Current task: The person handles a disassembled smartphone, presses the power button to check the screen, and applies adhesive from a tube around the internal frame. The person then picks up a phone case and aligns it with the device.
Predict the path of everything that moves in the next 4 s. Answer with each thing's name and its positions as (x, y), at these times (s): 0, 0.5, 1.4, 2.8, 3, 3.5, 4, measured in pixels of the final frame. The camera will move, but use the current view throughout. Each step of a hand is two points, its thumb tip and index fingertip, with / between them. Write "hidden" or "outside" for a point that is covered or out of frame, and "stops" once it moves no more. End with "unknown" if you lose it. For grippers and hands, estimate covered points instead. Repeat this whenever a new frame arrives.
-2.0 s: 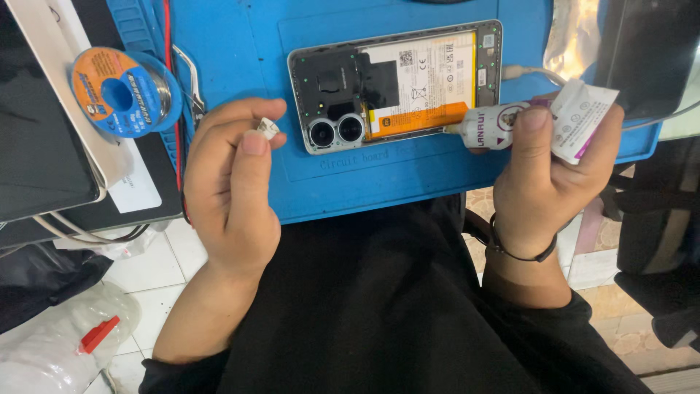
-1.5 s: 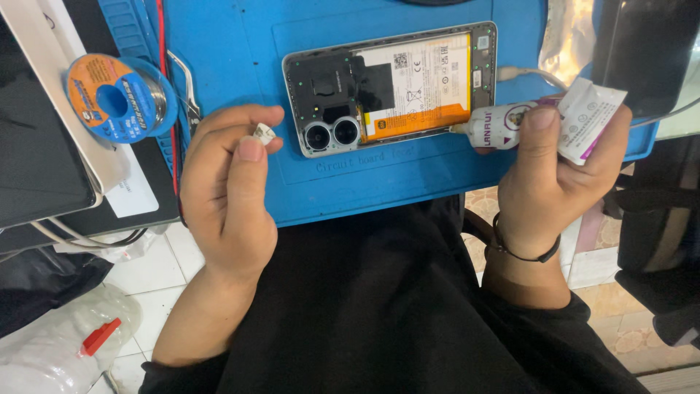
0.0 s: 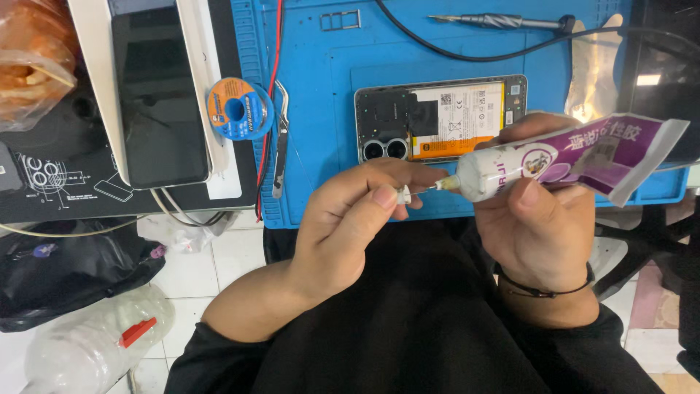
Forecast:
white and purple adhesive tube: (563, 160) (560, 159) outside hidden hidden hidden hidden
small white tube cap: (402, 196) (403, 191) (449, 24) hidden hidden hidden hidden
left hand: (382, 193)/(417, 196) (385, 189)/(420, 184) (391, 163)/(359, 117) (244, 203)/(202, 198) (201, 186)/(131, 177) (66, 162)/outside (51, 155)/outside
right hand: (528, 188)/(518, 150) (524, 186)/(517, 147) (547, 18)/outside (337, 74)/(332, 35) (253, 60)/(246, 36) (238, 220)/(235, 183) (412, 164)/(395, 120)

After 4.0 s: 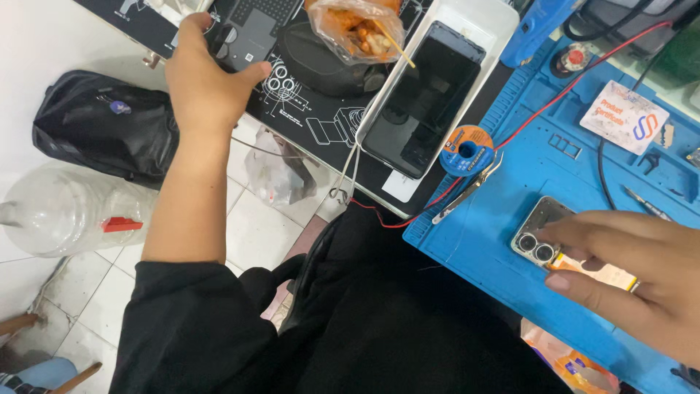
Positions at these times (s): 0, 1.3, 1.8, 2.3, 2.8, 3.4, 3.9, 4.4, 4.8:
phone back cover: (249, 31) (178, 32) (578, 325) (566, 303) (602, 271) (557, 274) (564, 321) (620, 290) (478, 291)
left hand: (266, 72)/(207, 21) (171, 55)/(129, 57) (439, 312)/(459, 311) (438, 282)/(464, 277) (454, 335)/(455, 315) (528, 324)/(532, 311) (489, 373)/(509, 364) (428, 371)/(449, 351) (482, 320)/(506, 259)
right hand: (547, 278)/(546, 236) (637, 360)/(620, 297) outside/(619, 290) (574, 376)/(615, 296) (576, 346)/(654, 276) (520, 325)/(611, 297) outside/(579, 323) (684, 374)/(583, 285) (549, 341)/(465, 305)

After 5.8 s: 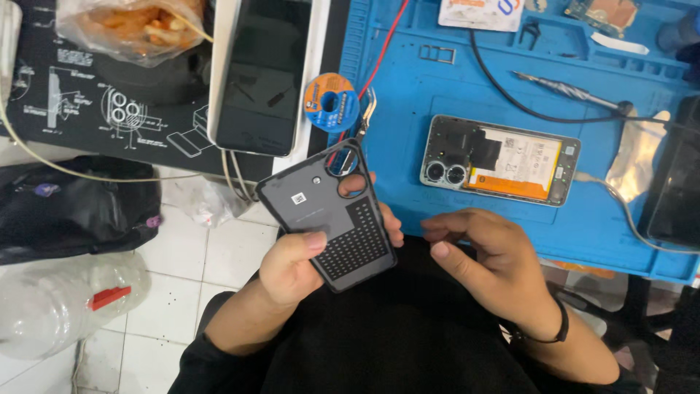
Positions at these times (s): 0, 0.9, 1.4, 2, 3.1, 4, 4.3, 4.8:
opened smartphone with exposed battery: (500, 161) (500, 163) outside outside outside outside outside outside
phone back cover: (328, 216) (334, 194) stops
white charging cable: (598, 181) (620, 228) (635, 262) (653, 266) (658, 267) (665, 271) (666, 269) (659, 260)
left hand: (318, 235)/(368, 178) (322, 204)/(363, 162) (320, 202)/(361, 163) (324, 205)/(361, 164) stops
right hand: (436, 248)/(432, 227) (495, 213)/(506, 122) outside/(661, 106) outside outside outside outside outside

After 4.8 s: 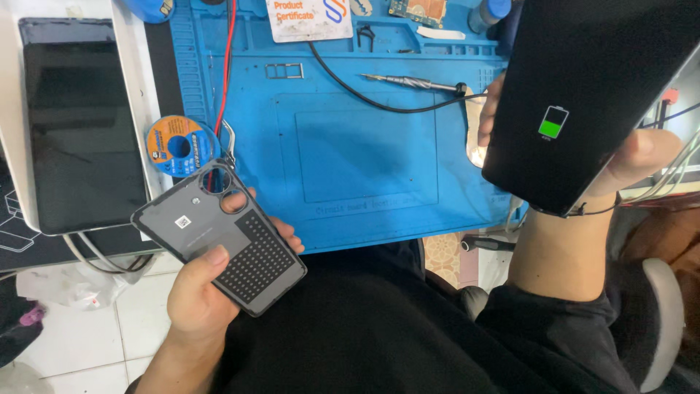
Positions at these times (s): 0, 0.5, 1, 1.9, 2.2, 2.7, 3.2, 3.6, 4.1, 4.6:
opened smartphone with exposed battery: (574, 98) (581, 100) (582, 103) (417, 141) (388, 142) (375, 138) (384, 130) (529, 87) (571, 87) (591, 80)
phone back cover: (220, 239) (220, 239) (220, 238) (221, 238) (223, 238) (225, 237) (271, 224) (313, 177) (317, 157) (317, 157)
left hand: (220, 250)/(247, 200) (220, 250)/(248, 199) (222, 250)/(247, 199) (223, 254)/(248, 198) (224, 252)/(246, 197) (226, 249)/(249, 194) (268, 210)/(281, 187) (325, 179)/(247, 116) (365, 201)/(320, 135) (371, 220)/(332, 155)
right hand: (628, 150)/(531, 75) (627, 149)/(526, 83) (645, 166)/(528, 94) (409, 181)/(430, 108) (387, 183)/(391, 106) (377, 178)/(373, 99) (385, 173)/(384, 95) (569, 140)/(471, 73) (626, 130)/(505, 68) (574, 61)/(515, 58)

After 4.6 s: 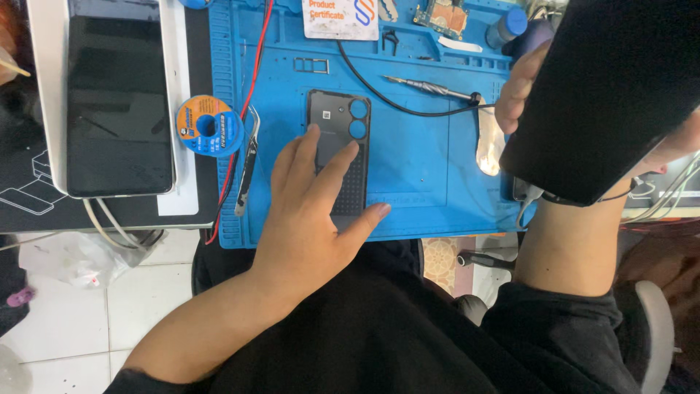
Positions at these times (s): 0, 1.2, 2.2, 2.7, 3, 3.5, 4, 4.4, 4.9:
opened smartphone with exposed battery: (602, 93) (543, 105) (400, 108) (317, 239) (307, 261) (319, 259) (323, 207) (344, 144) (427, 141)
white charging cable: (524, 210) (468, 225) (565, 148) (567, 191) (554, 194) (552, 191) (576, 185) (443, 218) (564, 197)
left hand: (382, 213)/(350, 146) (484, 274)/(457, 139) (409, 164)/(396, 132) (279, 222)/(307, 208) (267, 237)/(314, 228) (307, 255)/(330, 231) (345, 230)/(343, 183) (365, 163)/(351, 131) (396, 201)/(362, 129)
right hand: (587, 73)/(530, 70) (565, 182)/(486, 97) (376, 173)/(438, 96) (399, 300)/(392, 243) (401, 330)/(390, 265) (387, 309)/(394, 266) (434, 248)/(413, 216) (375, 234)/(439, 117) (437, 210)/(519, 97)

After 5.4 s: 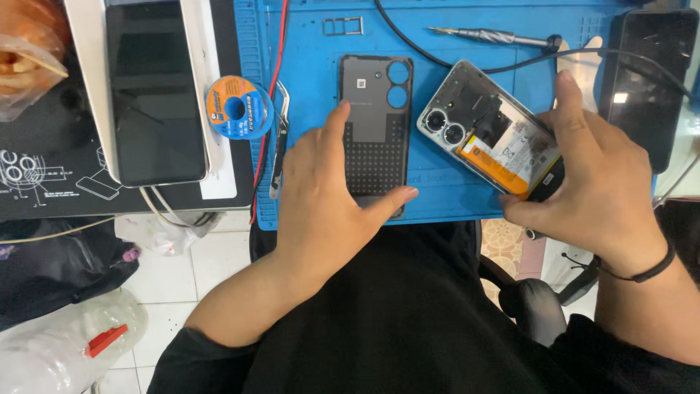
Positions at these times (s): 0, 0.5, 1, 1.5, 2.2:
opened smartphone with exposed battery: (498, 134) (483, 135) stops
phone back cover: (374, 134) (379, 123) (367, 125) (217, 161) (148, 181)
white charging cable: (673, 187) (680, 187) outside hidden hidden
left hand: (409, 195)/(343, 106) (387, 194)/(335, 103) (367, 173)/(325, 122) (263, 197)/(260, 144) (212, 219)/(259, 148)
right hand: (511, 195)/(565, 73) (499, 200)/(537, 85) (514, 202)/(560, 81) outside outside

